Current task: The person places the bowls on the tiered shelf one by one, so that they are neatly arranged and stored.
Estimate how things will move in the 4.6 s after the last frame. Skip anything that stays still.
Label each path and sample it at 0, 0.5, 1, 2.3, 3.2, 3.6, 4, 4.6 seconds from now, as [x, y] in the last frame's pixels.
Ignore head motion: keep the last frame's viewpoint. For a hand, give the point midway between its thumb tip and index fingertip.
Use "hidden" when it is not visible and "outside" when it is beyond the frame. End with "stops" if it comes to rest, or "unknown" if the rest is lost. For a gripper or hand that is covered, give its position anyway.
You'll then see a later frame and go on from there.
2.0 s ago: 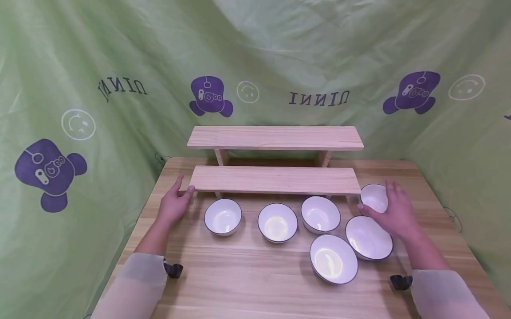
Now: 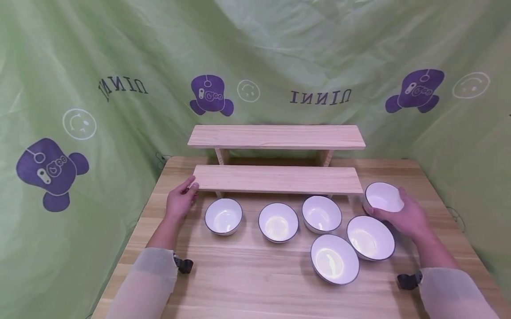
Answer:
white bowl with dark rim: [383, 199] [387, 193] [387, 187] [364, 173] [346, 161] [334, 157] [325, 150] [308, 144]
right hand: [392, 198] [394, 193] [394, 185] [370, 169] [351, 156] [339, 151] [328, 144] [311, 138]

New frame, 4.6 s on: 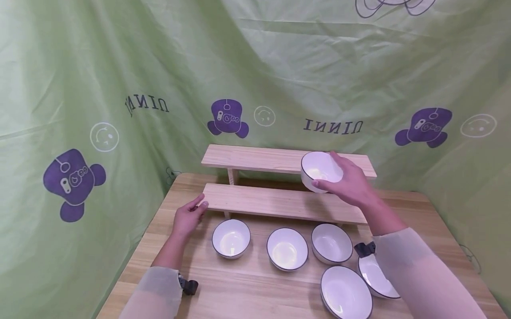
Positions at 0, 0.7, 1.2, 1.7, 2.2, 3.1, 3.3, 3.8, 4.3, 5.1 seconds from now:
white bowl with dark rim: [322, 171] [302, 166] [286, 162] [270, 158] [262, 155] [251, 152] [248, 151] [242, 150] [239, 149] [239, 147]
right hand: [325, 165] [305, 160] [287, 157] [271, 154] [263, 151] [253, 147] [250, 147] [244, 146] [240, 144] [241, 142]

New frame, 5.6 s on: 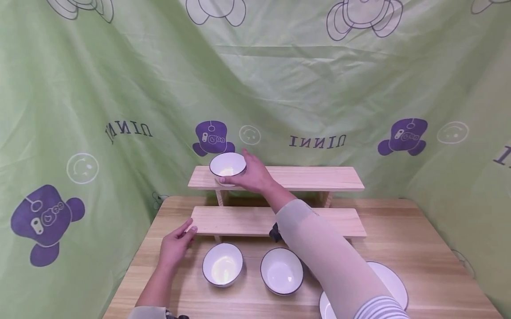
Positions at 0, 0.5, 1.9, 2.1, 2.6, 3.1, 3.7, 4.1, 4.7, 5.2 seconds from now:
right hand: [232, 163] [240, 168] [292, 186] [300, 190] [316, 200] [333, 217] [350, 238] [361, 251] [377, 272] [384, 284]

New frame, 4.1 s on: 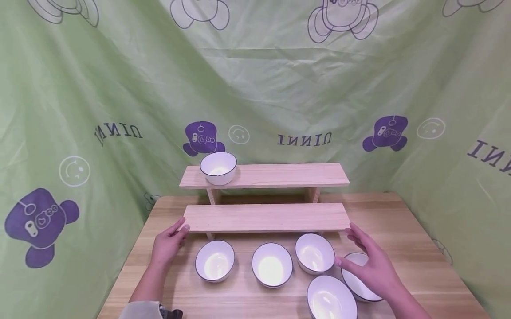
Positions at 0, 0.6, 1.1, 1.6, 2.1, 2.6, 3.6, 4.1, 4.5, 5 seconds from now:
white bowl with dark rim: [362, 278] [362, 278] [362, 278] [363, 276] [362, 277] [364, 279] [367, 258] [361, 248] [354, 239] [340, 230]
right hand: [345, 243] [359, 262] [366, 273] [367, 278] [370, 280] [368, 279] [375, 260] [372, 250] [365, 242] [351, 232]

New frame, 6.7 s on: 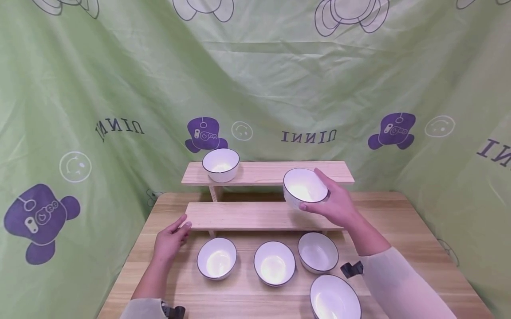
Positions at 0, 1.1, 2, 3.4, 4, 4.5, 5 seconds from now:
white bowl with dark rim: [305, 189] [277, 168] [266, 164] stops
right hand: [310, 187] [280, 166] [269, 161] [274, 161] [282, 164] [292, 169] [303, 178]

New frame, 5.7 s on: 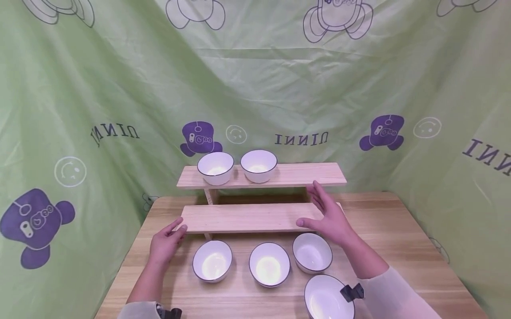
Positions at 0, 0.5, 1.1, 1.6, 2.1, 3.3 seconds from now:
right hand: [306, 201] [314, 221] [322, 251] [330, 272] [331, 292] unknown

